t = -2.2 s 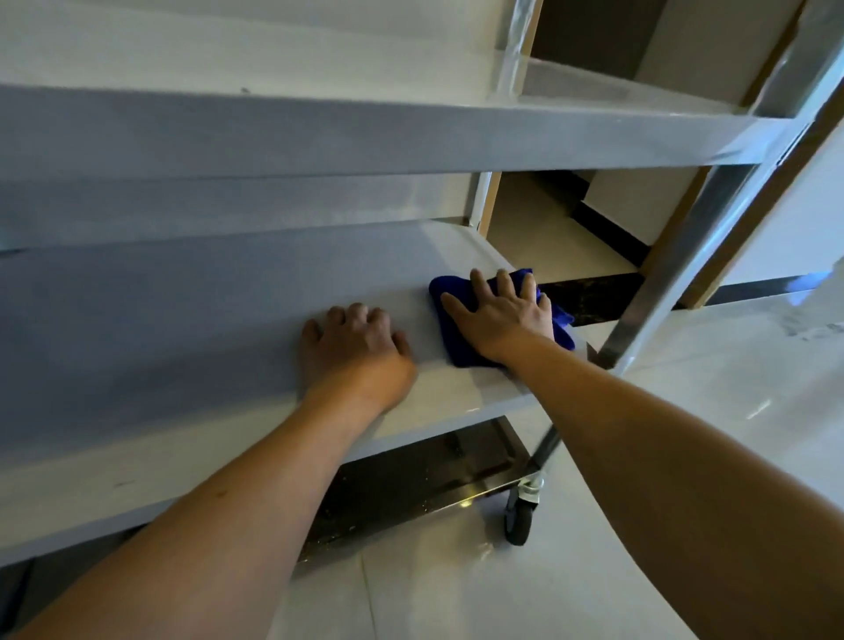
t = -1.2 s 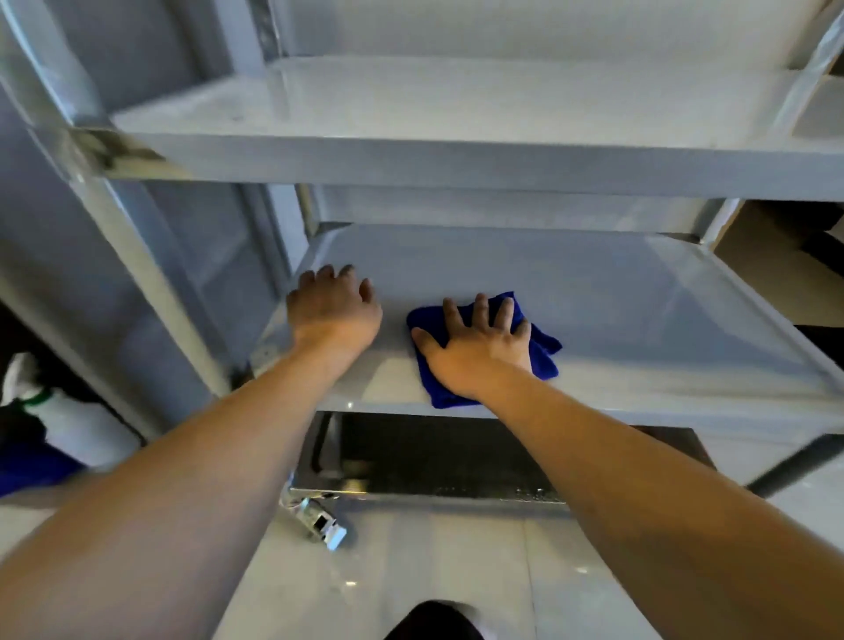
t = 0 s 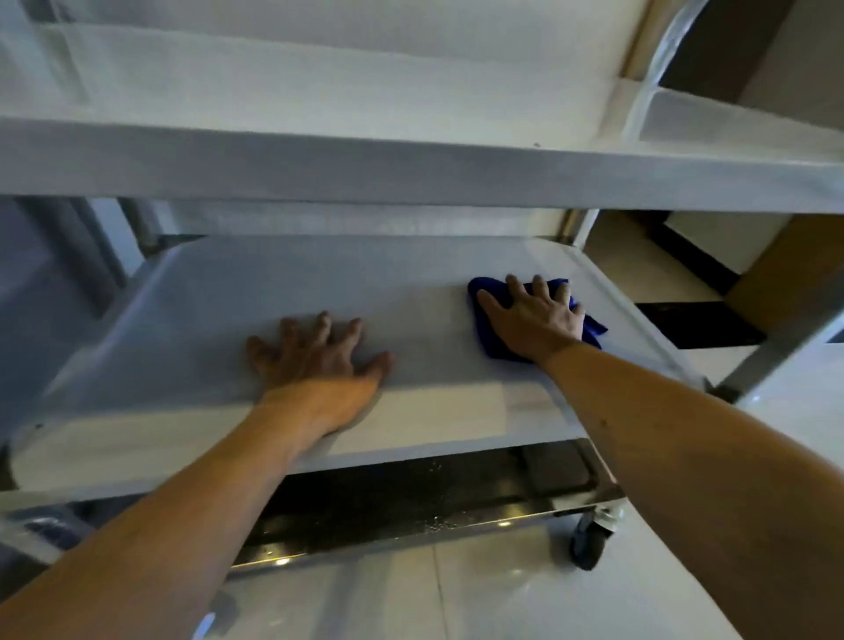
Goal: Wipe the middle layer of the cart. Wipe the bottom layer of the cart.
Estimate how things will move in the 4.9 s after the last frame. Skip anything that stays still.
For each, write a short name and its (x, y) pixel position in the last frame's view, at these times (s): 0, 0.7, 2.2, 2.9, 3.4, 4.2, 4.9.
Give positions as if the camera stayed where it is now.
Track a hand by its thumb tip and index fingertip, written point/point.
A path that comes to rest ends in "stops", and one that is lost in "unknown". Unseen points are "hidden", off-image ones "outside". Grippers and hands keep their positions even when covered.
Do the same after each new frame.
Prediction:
blue cleaning cloth: (531, 317) (428, 284) (527, 275) (593, 357) (244, 381) (216, 573) (262, 491)
left hand: (391, 352)/(357, 314) (380, 336)/(357, 332) (549, 348)/(515, 324) (495, 344)/(484, 308) (101, 437)/(99, 402) (53, 638)/(40, 614) (178, 478)/(168, 462)
right hand: (484, 296)/(511, 281) (374, 268)/(407, 252) (484, 255)/(510, 251) (532, 328)/(564, 305) (134, 394)/(196, 329) (215, 606)/(187, 547) (206, 515)/(225, 466)

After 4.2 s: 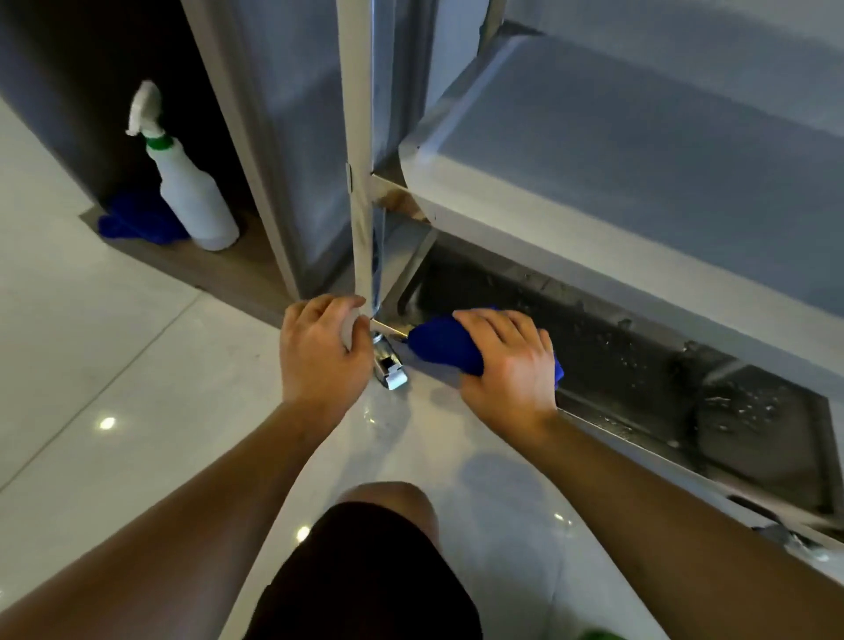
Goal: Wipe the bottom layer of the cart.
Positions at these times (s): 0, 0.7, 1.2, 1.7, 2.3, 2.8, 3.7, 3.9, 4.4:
blue cleaning cloth: (475, 347) (488, 312) (483, 251) (483, 219) (507, 298) (540, 351) (566, 239) (571, 270) (573, 390)
left hand: (365, 323)/(359, 302) (441, 263)/(430, 248) (457, 288)/(446, 260) (457, 289)/(446, 266) (464, 290)/(445, 278) (483, 302)/(486, 277) (539, 312)/(526, 297) (538, 309)/(527, 299) (530, 305)/(529, 288)
right hand: (463, 370)/(462, 315) (445, 305)/(462, 276) (458, 241)/(475, 220) (463, 203)/(478, 201) (481, 297)/(493, 270) (511, 354)/(522, 319) (545, 231)/(560, 223) (544, 265)/(560, 248) (547, 402)/(556, 357)

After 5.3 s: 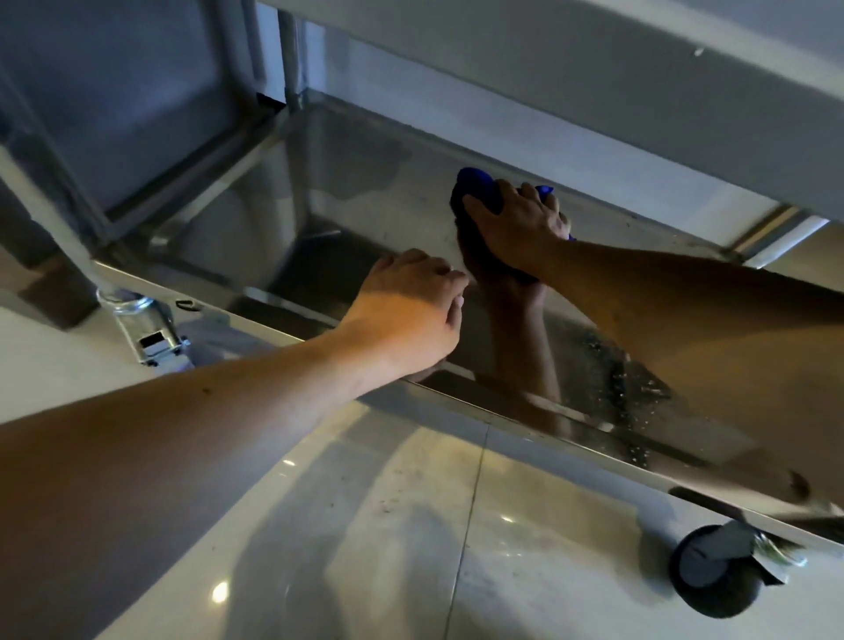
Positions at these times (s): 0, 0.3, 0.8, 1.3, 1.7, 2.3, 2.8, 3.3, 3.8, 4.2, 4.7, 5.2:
blue cleaning cloth: (504, 214) (506, 193) (511, 260) (515, 360) (585, 345) (611, 230) (615, 291) (670, 402) (708, 373) (704, 299) (702, 251) (531, 199)
left hand: (463, 292)/(458, 286) (462, 293)/(457, 292) (461, 294)/(447, 302) (455, 308)/(458, 297) (509, 282)/(495, 271) (560, 302)/(531, 287) (582, 298)/(536, 291) (571, 300)/(535, 285) (574, 306)/(536, 283) (659, 344)/(628, 316) (642, 315)/(634, 298) (408, 241)/(399, 224)
right hand: (471, 201)/(494, 193) (475, 176)/(500, 171) (474, 247)/(501, 225) (476, 358)/(508, 311) (547, 337)/(565, 298) (585, 210)/(601, 213) (584, 278)/(599, 257) (641, 400)/(648, 348) (664, 357)/(682, 328) (668, 282)/(686, 274) (681, 231)/(699, 234) (488, 183)/(517, 172)

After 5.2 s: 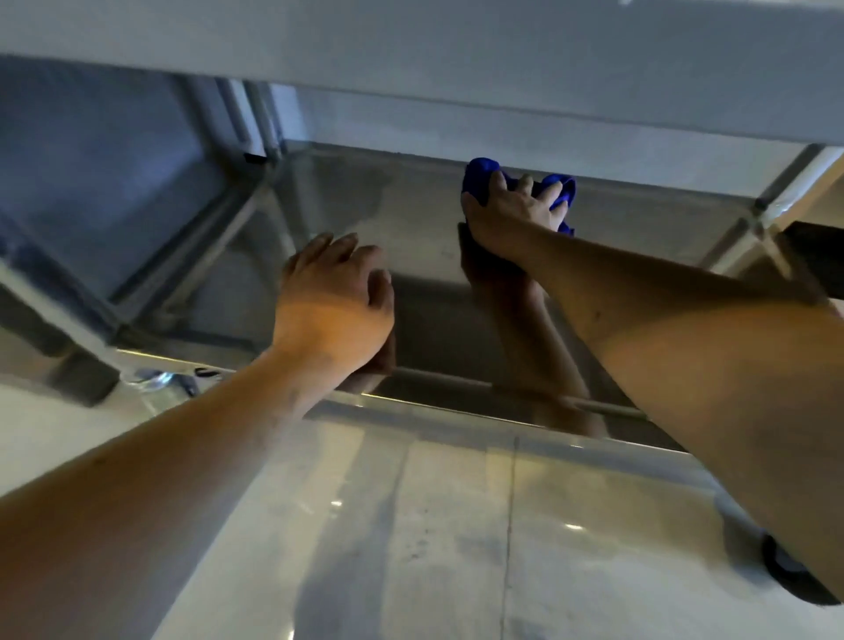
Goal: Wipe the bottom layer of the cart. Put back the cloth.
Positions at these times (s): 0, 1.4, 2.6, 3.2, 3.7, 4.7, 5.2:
blue cleaning cloth: (517, 201) (796, 321) (314, 365) outside (655, 316) (274, 465) hidden
left hand: (384, 270)/(377, 254) (614, 321)/(573, 274) (286, 290)/(283, 225) (717, 341)/(703, 266) (481, 274)/(462, 222) (177, 336)/(172, 306) unknown
right hand: (468, 194)/(498, 176) (736, 302)/(772, 280) (291, 420)/(275, 341) (817, 436)/(833, 383) (593, 316)/(628, 281) (266, 530)/(220, 434) unknown

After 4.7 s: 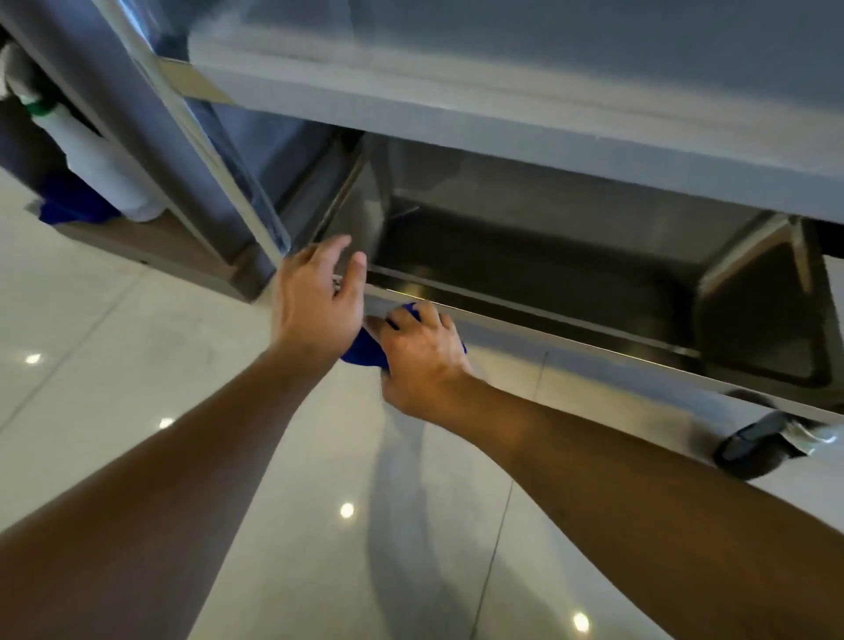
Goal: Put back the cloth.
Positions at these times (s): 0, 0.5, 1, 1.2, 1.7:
blue cleaning cloth: (396, 338) (218, 196) hidden hidden hidden
left hand: (360, 257)/(347, 240) (38, 86)/(94, 100) unknown
right hand: (391, 372)/(367, 317) (222, 267)/(199, 138) unknown

